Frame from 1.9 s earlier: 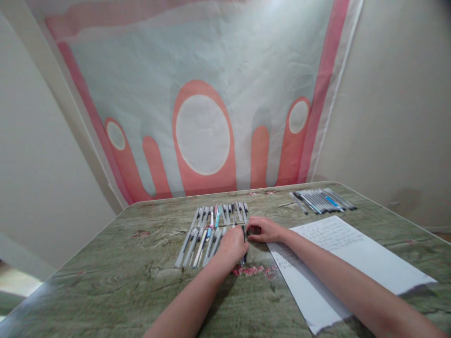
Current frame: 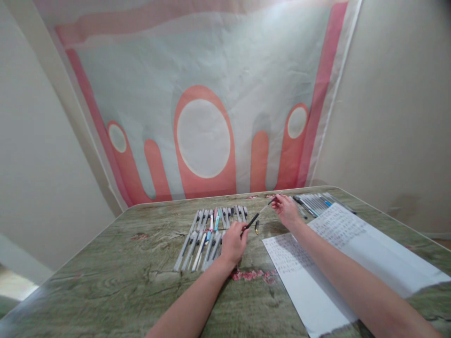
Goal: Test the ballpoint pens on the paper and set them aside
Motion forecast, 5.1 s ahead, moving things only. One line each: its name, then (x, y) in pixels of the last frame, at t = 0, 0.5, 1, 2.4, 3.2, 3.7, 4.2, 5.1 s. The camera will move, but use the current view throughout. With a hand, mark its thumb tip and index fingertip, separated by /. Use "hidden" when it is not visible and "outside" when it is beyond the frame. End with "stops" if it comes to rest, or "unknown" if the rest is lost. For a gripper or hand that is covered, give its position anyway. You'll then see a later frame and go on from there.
sheet of paper with writing: (349, 264) (347, 264) (347, 264) (343, 266) (337, 271) stops
thin pen refill: (267, 206) (266, 207) (256, 211) hidden hidden hidden hidden hidden
right hand: (277, 196)/(278, 197) (275, 197)/(275, 198) (258, 211)/(258, 213) (260, 206)/(259, 202) (256, 212)/(254, 210) (255, 214)/(256, 214) (257, 212)/(249, 210) (256, 211)/(252, 209)

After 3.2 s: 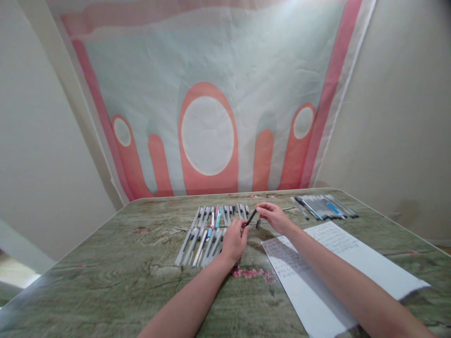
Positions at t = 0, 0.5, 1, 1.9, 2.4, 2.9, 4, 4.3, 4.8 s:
black pen: (249, 220) (249, 221) (248, 219) (249, 218) (249, 218) (249, 219) (281, 196) (304, 218) (338, 243)
sheet of paper with writing: (340, 272) (337, 273) (337, 273) (337, 273) (337, 273) (337, 273) (332, 271) (324, 263) (323, 261)
left hand: (248, 228)/(249, 224) (247, 228)/(249, 224) (247, 227)/(249, 223) (247, 227)/(250, 223) (248, 228)/(250, 224) (248, 228)/(250, 226) (293, 281)/(287, 254) (287, 273)/(282, 248) (286, 269)/(281, 246)
right hand: (259, 210)/(256, 208) (258, 212)/(258, 212) (260, 210)/(252, 208) (259, 209)/(255, 207) (259, 209)/(254, 208) (259, 210)/(254, 210) (272, 198)/(269, 199) (292, 221)/(292, 220) (323, 243)/(323, 246)

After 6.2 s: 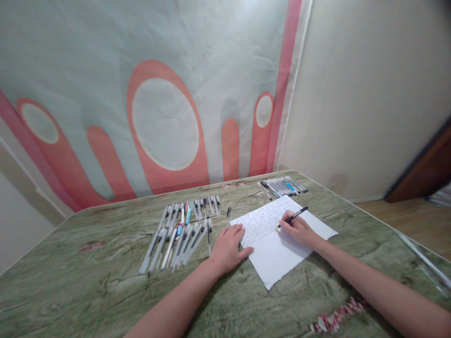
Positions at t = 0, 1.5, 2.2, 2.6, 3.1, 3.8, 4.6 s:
black pen: (292, 217) (281, 207) (255, 203) (253, 204) (255, 209) (255, 213) (253, 205)
left hand: (252, 251)/(248, 230) (253, 253)/(247, 231) (234, 215)/(236, 213) (231, 213)/(234, 206) (235, 214)/(232, 209) (235, 215)/(232, 209) (227, 207)/(224, 207)
right hand: (282, 223)/(285, 226) (270, 212)/(271, 214) (251, 200)/(250, 202) (250, 204)/(248, 203) (254, 211)/(252, 213) (257, 220)/(252, 224) (251, 206)/(245, 205)

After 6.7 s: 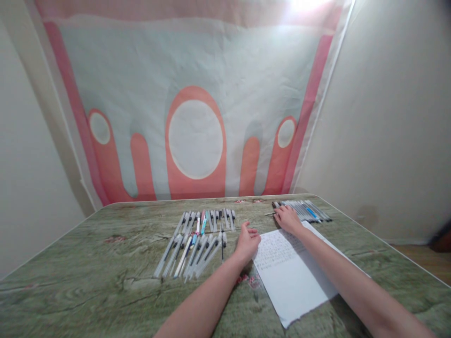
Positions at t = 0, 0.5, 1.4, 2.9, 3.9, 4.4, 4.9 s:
sheet of paper with writing: (304, 267) (302, 269) hidden (303, 277) (302, 282) stops
clear ballpoint pen: hidden hidden (232, 214) hidden (236, 214) (222, 206) (210, 208)
left hand: (261, 238)/(251, 223) (261, 239)/(253, 225) (244, 232)/(245, 227) (234, 223)/(232, 220) (239, 226)/(236, 228) (231, 214)/(231, 217) (216, 209)/(220, 211)

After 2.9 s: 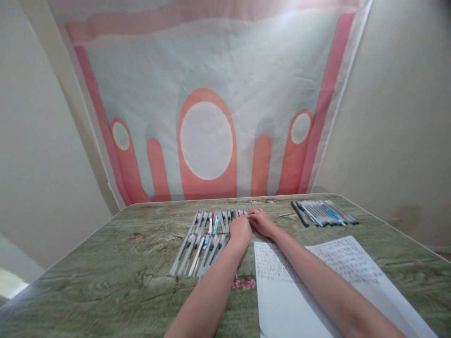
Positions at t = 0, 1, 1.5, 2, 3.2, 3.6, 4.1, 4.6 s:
clear ballpoint pen: hidden (248, 215) (233, 206) (221, 209) (216, 214) (227, 214) (235, 215) (234, 216)
left hand: (246, 223)/(244, 221) (251, 227)/(249, 229) (243, 215)/(243, 218) (228, 209)/(231, 211) (221, 210)/(223, 212) (232, 209)/(233, 212) (239, 214)/(239, 212) (242, 214)/(241, 213)
right hand: (250, 220)/(246, 220) (258, 215)/(254, 213) (246, 216)/(247, 220) (250, 215)/(253, 220) (254, 215)/(260, 220) (251, 212)/(255, 219) (253, 213)/(253, 210) (253, 207)/(251, 210)

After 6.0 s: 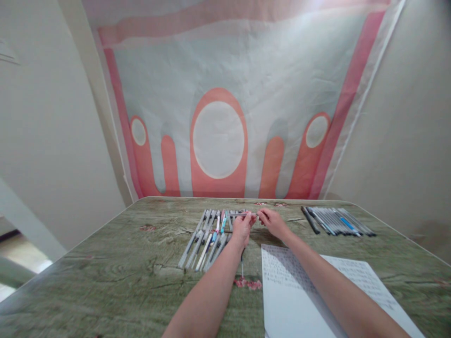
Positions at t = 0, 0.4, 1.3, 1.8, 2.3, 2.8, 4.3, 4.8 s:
clear ballpoint pen: (244, 215) (244, 215) (245, 214) (245, 214) (245, 214) (245, 214) (259, 211) (307, 200)
left hand: (252, 213)/(251, 213) (251, 212)/(251, 213) (249, 211)/(251, 214) (252, 212)/(253, 214) (253, 213)/(253, 213) (253, 213)/(254, 214) (264, 215)/(267, 217) (296, 286)/(300, 258)
right hand: (259, 214)/(259, 219) (259, 213)/(259, 221) (258, 215)/(256, 215) (260, 211)/(258, 217) (260, 212)/(259, 219) (262, 210)/(261, 220) (264, 206)/(256, 207) (295, 198)/(294, 197)

